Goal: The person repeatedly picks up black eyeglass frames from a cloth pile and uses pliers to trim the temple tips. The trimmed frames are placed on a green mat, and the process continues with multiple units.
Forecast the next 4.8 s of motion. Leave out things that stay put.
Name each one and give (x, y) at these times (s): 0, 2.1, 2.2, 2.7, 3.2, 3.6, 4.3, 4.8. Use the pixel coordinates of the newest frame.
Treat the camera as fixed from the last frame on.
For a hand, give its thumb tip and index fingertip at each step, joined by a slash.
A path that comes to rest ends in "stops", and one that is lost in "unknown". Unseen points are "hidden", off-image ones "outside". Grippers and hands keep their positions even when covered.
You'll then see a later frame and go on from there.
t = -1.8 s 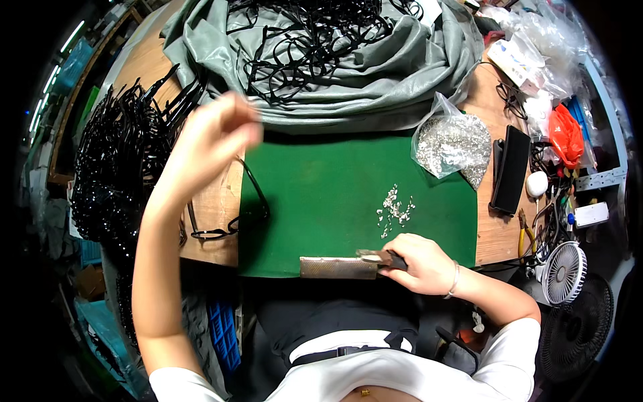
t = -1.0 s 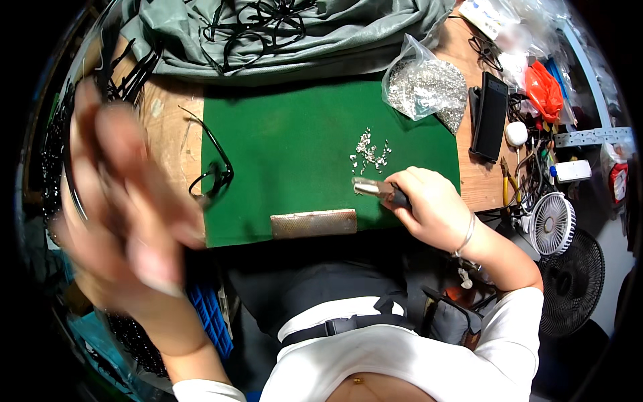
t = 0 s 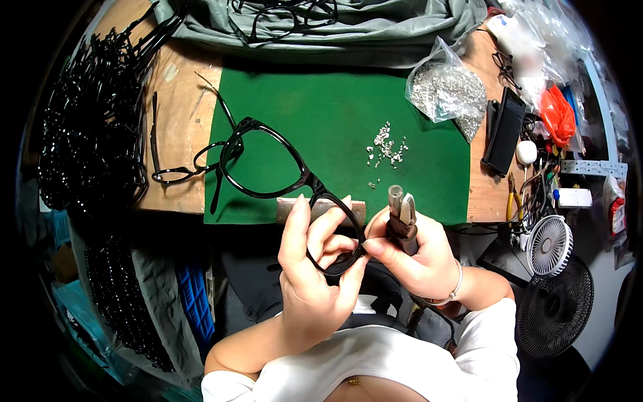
pliers with dark handles: (402, 221) (352, 231) (353, 235) (351, 288) (370, 217) (378, 178) (390, 209) (366, 204)
black eyeglass frame: (304, 186) (281, 200) (278, 200) (287, 206) (291, 198) (291, 234) (327, 244) (325, 278)
left hand: (365, 258)/(300, 200) (339, 298)/(261, 203) (336, 300)/(255, 204) (325, 303)/(256, 208) (334, 284)/(273, 201) (324, 300)/(276, 230) (354, 272)/(333, 228) (351, 304)/(340, 246)
right hand: (368, 246)/(371, 233) (342, 286)/(332, 277) (343, 289)/(334, 280) (346, 314)/(372, 292) (375, 232)/(385, 190) (388, 194)/(390, 183) (350, 228)/(354, 225) (351, 238)/(347, 240)

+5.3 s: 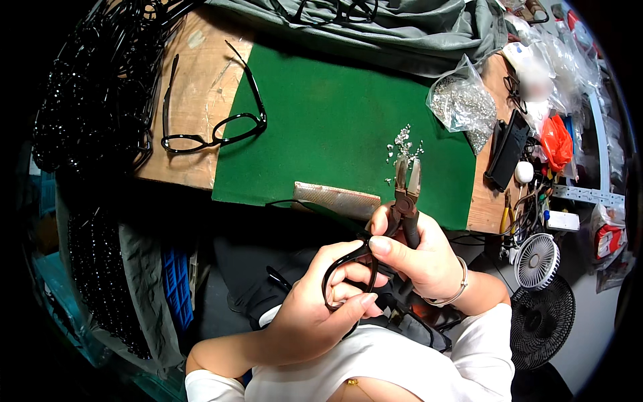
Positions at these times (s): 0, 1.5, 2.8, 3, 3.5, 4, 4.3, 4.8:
pliers with dark handles: (405, 205) (403, 191) (392, 212) (397, 181) (401, 186) (404, 204) (404, 220) (381, 277)
black eyeglass frame: (349, 273) (314, 268) (218, 130) stops
black eyeglass frame: hidden hidden (376, 168) (327, 228) (328, 191) (337, 182) (343, 182) (330, 184)
left hand: (366, 298)/(360, 245) (339, 298)/(339, 245) (353, 235)/(316, 171) (343, 306)/(301, 231) (363, 276)/(313, 196) (374, 261)/(325, 186) (374, 280)/(315, 184) (357, 290)/(308, 186)
right hand: (376, 241)/(375, 238) (391, 207)/(397, 199) (405, 219)/(401, 191) (402, 200)/(404, 186) (391, 211)/(398, 201) (381, 251)/(376, 237) (390, 271)/(370, 253) (386, 304)/(383, 286)

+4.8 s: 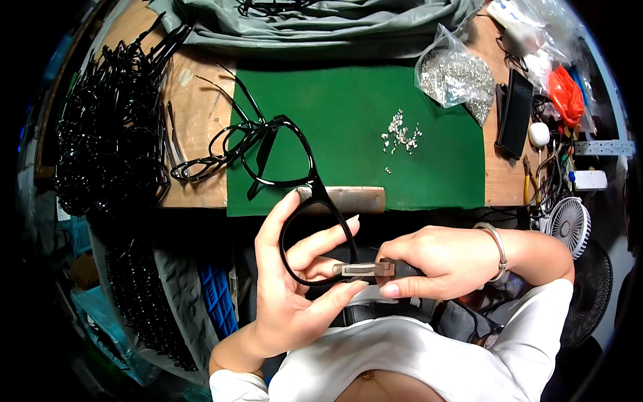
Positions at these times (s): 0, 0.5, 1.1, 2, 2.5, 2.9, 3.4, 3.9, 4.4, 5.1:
pliers with dark handles: (382, 269) (394, 222) (391, 164) (409, 188) (368, 175) (393, 198) (382, 249) (394, 218) (397, 194) (404, 206)
black eyeglass frame: (309, 188) (306, 183) (309, 219) (331, 238) (339, 245) (325, 269) (329, 279) (332, 266) (247, 149) (234, 157)
left hand: (353, 283)/(288, 194) (352, 270)/(289, 188) (345, 271)/(294, 213) (352, 258)/(326, 204) (357, 274)/(343, 223) (346, 300)/(338, 237) (348, 305)/(350, 261) (355, 287)/(356, 241) (274, 161)/(270, 133) (259, 9)/(256, 4)
right hand: (385, 296)/(389, 277) (395, 246)/(389, 221) (403, 181)/(404, 168) (372, 216)/(376, 208) (346, 214)/(353, 212) (374, 242)/(378, 236) (380, 275)/(387, 255) (390, 246)/(402, 232) (391, 211)/(393, 195) (397, 220)/(398, 202)

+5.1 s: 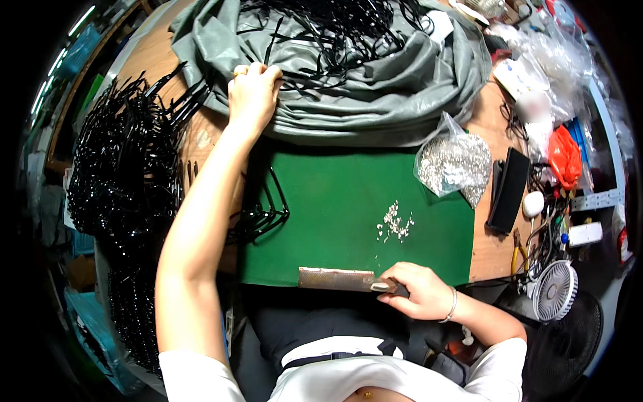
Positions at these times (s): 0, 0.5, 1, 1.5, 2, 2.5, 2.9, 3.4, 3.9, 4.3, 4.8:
pliers with dark handles: (391, 286) (381, 287) (377, 250) (386, 254) (383, 278) (372, 337) (362, 334) (375, 277) (373, 247) (378, 250) (392, 276)
black eyeglass frame: (281, 70) (228, 322) (295, 299) (321, 265) (322, 266) (312, 278) (317, 275) (311, 294) (324, 312) (337, 308) (347, 309)
left hand: (278, 80)/(275, 73) (192, 315)/(203, 315) (325, 349)/(278, 300) (360, 323)/(313, 275) (363, 321)/(311, 274) (341, 349)/(293, 280) (342, 345)/(298, 277) (335, 353)/(304, 301) (332, 357)/(323, 313) (350, 327)/(345, 297) (365, 324)/(347, 290)
right hand: (383, 298)/(386, 283) (393, 291)/(391, 266) (387, 262)/(392, 256) (384, 274)/(388, 264) (361, 311)/(366, 304) (366, 358)/(368, 343) (357, 356)/(376, 338) (381, 291)/(388, 253) (389, 259)/(387, 248) (386, 263)/(388, 252) (358, 292)/(363, 287)

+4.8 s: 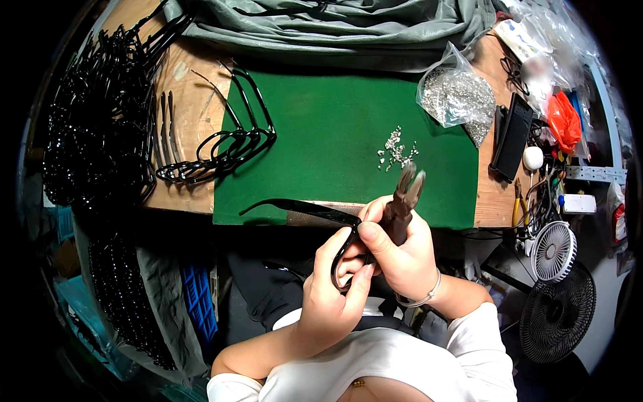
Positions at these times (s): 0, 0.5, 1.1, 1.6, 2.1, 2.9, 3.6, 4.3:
pliers with dark handles: (402, 206) (381, 195) (377, 270) (364, 266) (374, 198) (390, 174) (397, 193) (375, 188)
black eyeglass frame: (347, 251) (345, 274) (305, 290) (307, 291) (312, 276) (117, 170) (255, 152) (241, 164)
left hand: (369, 270)/(346, 226) (361, 298)/(349, 239) (327, 316)/(333, 273) (333, 314)/(338, 273) (339, 302)/(341, 256) (81, 153)/(108, 166) (273, 146)/(270, 92) (231, 10)/outside
right hand: (362, 225)/(366, 220) (364, 228)/(359, 233) (376, 293)/(379, 277) (365, 284)/(385, 267) (372, 218)/(378, 200) (381, 193)/(386, 189) (384, 208)/(389, 194) (399, 198)/(394, 158)

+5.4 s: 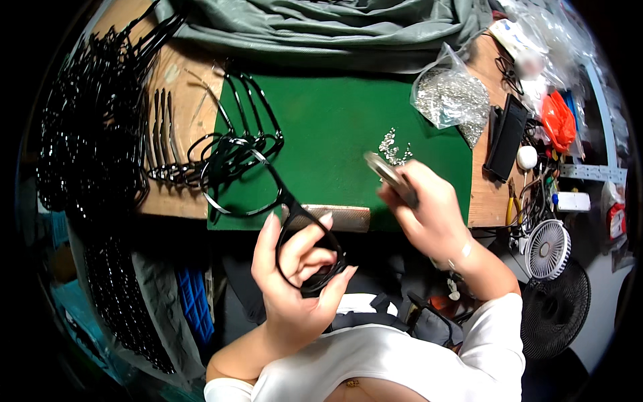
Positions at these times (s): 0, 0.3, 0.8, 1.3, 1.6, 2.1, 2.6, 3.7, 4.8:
pliers with dark handles: (394, 180) (398, 230) (393, 235) (366, 290) (369, 268) (397, 192) (389, 175) (372, 277) (376, 227)
black eyeglass frame: (280, 203) (295, 199) (298, 202) (304, 211) (302, 204) (286, 250) (315, 262) (305, 299) (309, 296)
left hand: (348, 272)/(273, 217) (361, 267)/(286, 210) (358, 298)/(272, 210) (337, 307)/(280, 217) (339, 295)/(282, 206) (319, 308)/(272, 254) (327, 283)/(327, 265) (324, 326)/(329, 280) (327, 316)/(331, 270)
right hand: (397, 202)/(395, 186) (360, 258)/(368, 239) (374, 289)/(362, 274) (365, 312)/(385, 294) (373, 299)/(373, 270) (405, 208)/(407, 188) (395, 194)/(397, 183) (366, 306)/(371, 291) (372, 254)/(378, 233)

